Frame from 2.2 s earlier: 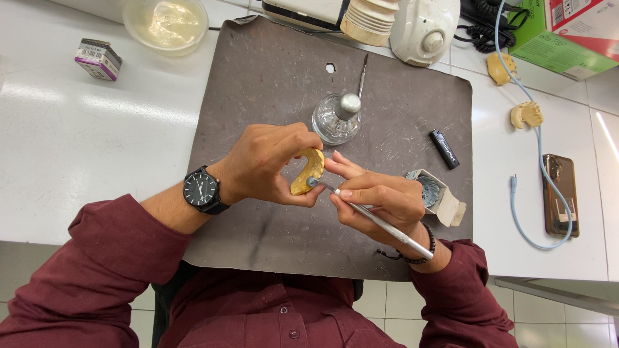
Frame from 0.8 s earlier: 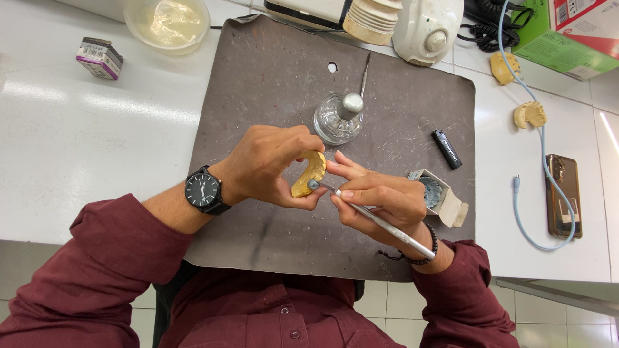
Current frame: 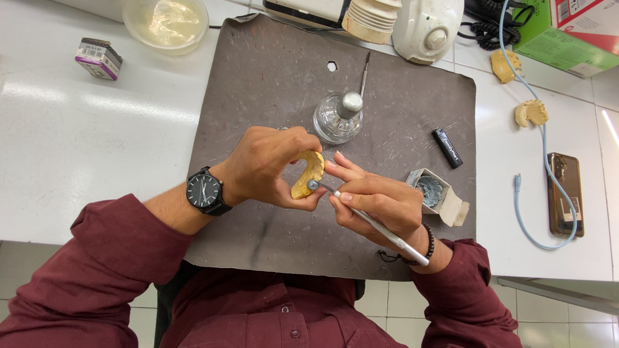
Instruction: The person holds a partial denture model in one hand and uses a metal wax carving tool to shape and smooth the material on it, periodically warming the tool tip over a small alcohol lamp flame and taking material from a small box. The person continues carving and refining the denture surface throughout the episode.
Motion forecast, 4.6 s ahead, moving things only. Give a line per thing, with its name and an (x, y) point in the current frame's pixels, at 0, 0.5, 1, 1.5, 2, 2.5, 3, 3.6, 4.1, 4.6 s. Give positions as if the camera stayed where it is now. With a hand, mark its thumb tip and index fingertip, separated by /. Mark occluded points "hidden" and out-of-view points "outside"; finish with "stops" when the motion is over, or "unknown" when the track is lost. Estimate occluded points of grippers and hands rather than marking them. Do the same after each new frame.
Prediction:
silver-handled wax carving knife: (377, 225) (381, 223) (382, 222) (381, 223) (382, 223) (382, 221) (389, 211) (385, 218) stops
left hand: (325, 190)/(317, 152) (324, 192)/(318, 153) (324, 192)/(318, 153) (326, 186)/(317, 150) (325, 185)/(318, 148) (323, 172)/(317, 138) (323, 185)/(322, 141) (326, 192)/(321, 150) stops
right hand: (333, 200)/(343, 197) (335, 198)/(347, 195) (335, 198)/(346, 197) (334, 195)/(347, 194) (335, 194)/(348, 193) (339, 189)/(353, 189) (342, 186)/(351, 186) (336, 193)/(346, 193) stops

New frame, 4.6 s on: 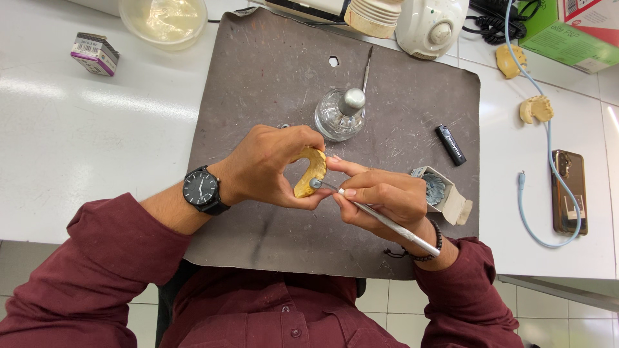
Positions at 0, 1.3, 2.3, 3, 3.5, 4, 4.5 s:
right hand: (335, 193)/(348, 192) (340, 198)/(353, 198) (336, 202)/(351, 201) (336, 204)/(350, 201) (336, 204)/(349, 202) (338, 203)/(352, 201) (347, 198)/(360, 197)

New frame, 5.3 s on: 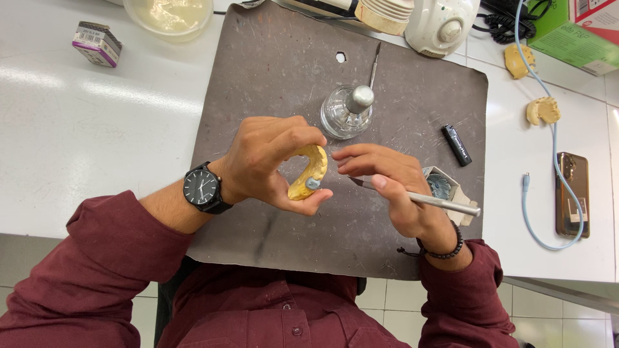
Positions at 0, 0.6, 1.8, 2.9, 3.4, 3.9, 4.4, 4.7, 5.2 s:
yellow dental model with blue wax tooth: (313, 171) (317, 134) (343, 140) (346, 151) stops
silver-handled wax carving knife: (416, 197) (435, 192) (425, 200) (406, 212) stops
left hand: (329, 190)/(322, 140) (336, 153)/(315, 116) (341, 172)/(353, 117) (341, 182)/(357, 131) (339, 182)/(355, 133) (337, 181)/(354, 135) (341, 183)/(357, 137) stops
right hand: (380, 176)/(351, 172) (417, 158)/(380, 162) (376, 170)/(392, 165) (362, 176)/(376, 176) stops

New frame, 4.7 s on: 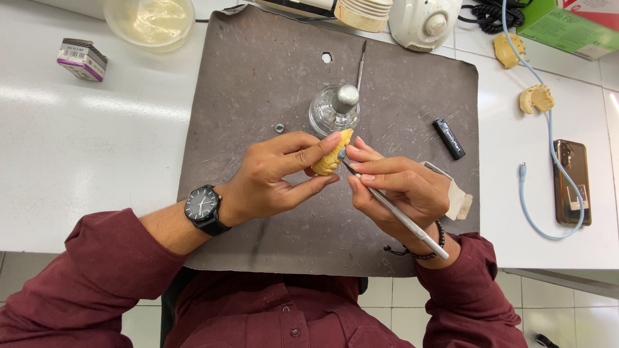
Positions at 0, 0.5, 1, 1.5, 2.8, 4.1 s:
yellow dental model with blue wax tooth: (333, 153) (331, 153) (329, 157) (325, 154) (326, 158) (322, 144)
silver-handled wax carving knife: (398, 212) (396, 211) (398, 216) (389, 214) (392, 215) (413, 201)
left hand: (332, 183)/(342, 138) (330, 182)/(341, 141) (326, 185)/(337, 141) (323, 182)/(334, 140) (325, 187)/(336, 146) (321, 169)/(331, 122)
right hand: (349, 176)/(365, 175) (350, 177)/(364, 178) (350, 182)/(363, 181) (341, 180)/(355, 176) (342, 184)/(359, 183) (364, 172)/(376, 168)

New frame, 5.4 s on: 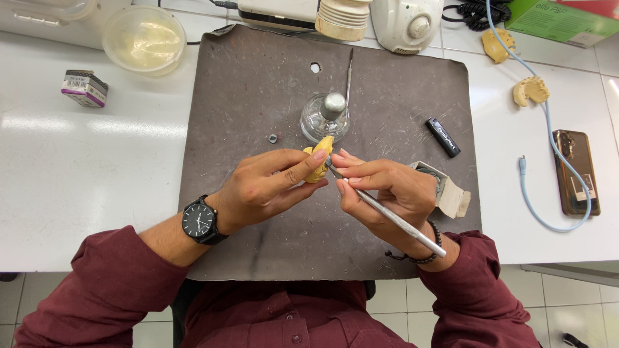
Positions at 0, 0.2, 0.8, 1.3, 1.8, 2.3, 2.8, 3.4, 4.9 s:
yellow dental model with blue wax tooth: (318, 159) (318, 159) (318, 161) (319, 165) (320, 156) (319, 157) (318, 156) (310, 152) (318, 183)
silver-handled wax carving knife: (388, 214) (388, 212) (387, 214) (392, 218) (389, 215) (389, 215) (389, 214) (412, 201) (409, 186)
left hand: (321, 188)/(329, 154) (320, 187)/(328, 154) (320, 188)/(327, 152) (319, 187)/(326, 149) (318, 183)/(326, 151) (317, 185)/(326, 152) (317, 184)/(326, 153) (307, 170)/(312, 131) (320, 192)/(344, 160)
right hand: (339, 181)/(352, 178) (338, 181)/(351, 179) (336, 184)/(350, 181) (343, 186)/(356, 184) (339, 184)/(354, 180) (340, 183)/(357, 180) (341, 182)/(353, 180) (371, 168)/(380, 161) (361, 163)/(371, 160)

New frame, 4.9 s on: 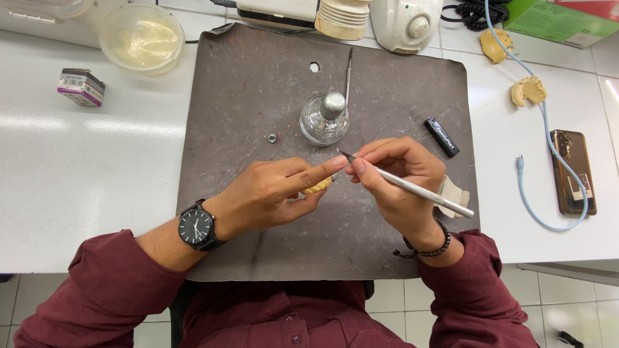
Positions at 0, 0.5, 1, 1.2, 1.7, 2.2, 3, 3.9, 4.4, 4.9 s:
yellow dental model with blue wax tooth: (317, 183) (313, 154) (320, 166) (319, 168) stops
silver-handled wax carving knife: (408, 186) (408, 200) (390, 209) (389, 211) (385, 212) stops
left hand: (319, 192)/(343, 160) (305, 166)/(318, 133) (316, 186)/(335, 144) (314, 181)/(335, 144) (317, 185)/(336, 149) (315, 184)/(333, 150) (314, 183)/(332, 153) (313, 182)/(331, 154) (314, 189)/(332, 150) (315, 191)/(333, 149)
right hand: (361, 163)/(371, 160) (357, 174)/(369, 169) (342, 182)/(353, 175) (343, 183)/(353, 177) (336, 181)/(348, 175) (335, 181)/(346, 176) (334, 182)/(346, 177) stops

